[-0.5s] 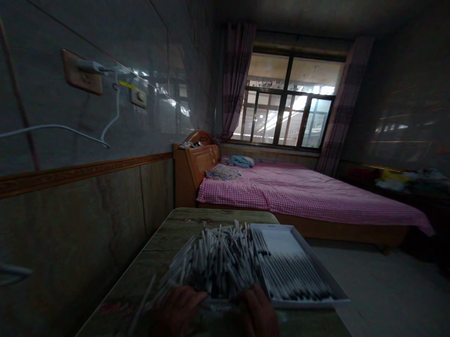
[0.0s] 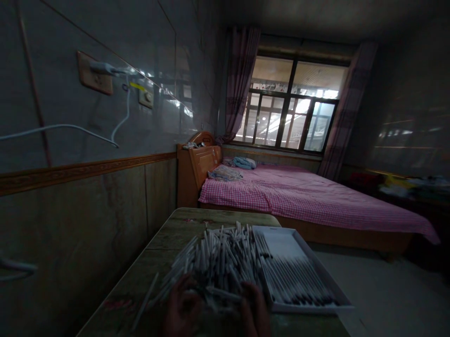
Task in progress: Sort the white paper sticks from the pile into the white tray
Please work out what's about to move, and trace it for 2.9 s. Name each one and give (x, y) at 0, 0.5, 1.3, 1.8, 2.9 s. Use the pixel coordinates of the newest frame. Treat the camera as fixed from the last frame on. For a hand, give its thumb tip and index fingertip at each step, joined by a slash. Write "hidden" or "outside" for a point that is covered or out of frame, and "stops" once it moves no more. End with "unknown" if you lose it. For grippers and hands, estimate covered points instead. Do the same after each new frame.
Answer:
white stick: (222, 293) (199, 296) (195, 288) (204, 293) (205, 294)
left hand: (200, 297)/(193, 277) (202, 296)/(197, 296) (197, 287)/(195, 285) (203, 293)/(201, 289) (208, 292)/(201, 293)
right hand: (245, 300)/(241, 286) (205, 310)/(208, 275) (221, 270)/(216, 270) unknown

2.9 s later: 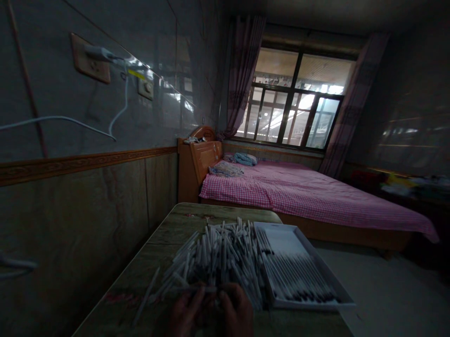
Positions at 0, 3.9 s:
white stick: (207, 289) (195, 292)
left hand: (209, 287)/(202, 288) (211, 301)/(207, 300)
right hand: (222, 294)/(219, 293) (212, 302)/(205, 317)

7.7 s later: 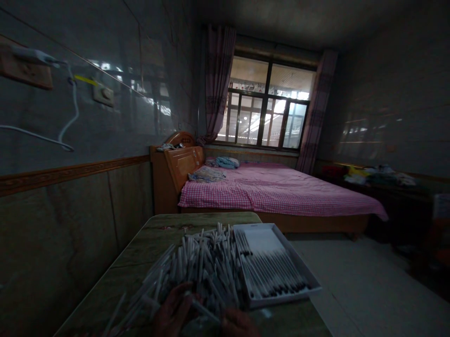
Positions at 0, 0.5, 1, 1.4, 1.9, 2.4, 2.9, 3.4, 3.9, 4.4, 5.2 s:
white stick: (204, 311) (255, 240) (249, 241) hidden hidden hidden hidden hidden hidden hidden hidden
white stick: hidden hidden hidden hidden hidden (192, 299) (181, 295) (176, 296) (178, 295) (188, 297) (179, 291)

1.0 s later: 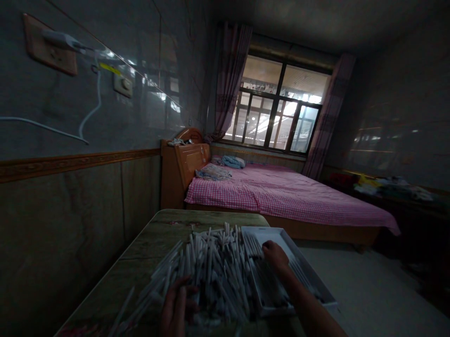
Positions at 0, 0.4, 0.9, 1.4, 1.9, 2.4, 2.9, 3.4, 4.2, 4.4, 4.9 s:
white stick: hidden hidden hidden (202, 300) (190, 295) (186, 295) (188, 295) (198, 298) (189, 291) (189, 291) (191, 295)
left hand: (184, 285)/(187, 280) (190, 288)/(193, 288) (207, 296)/(209, 308) (209, 299)/(208, 302) (194, 290)/(193, 292) (186, 291)/(189, 293) (189, 291)/(191, 293) (200, 294)/(198, 292) (193, 291)/(194, 289) (194, 291)/(194, 289) (201, 295)/(197, 292)
right hand: (264, 247)/(263, 247) (248, 295)/(241, 291) (245, 314)/(237, 309) unknown

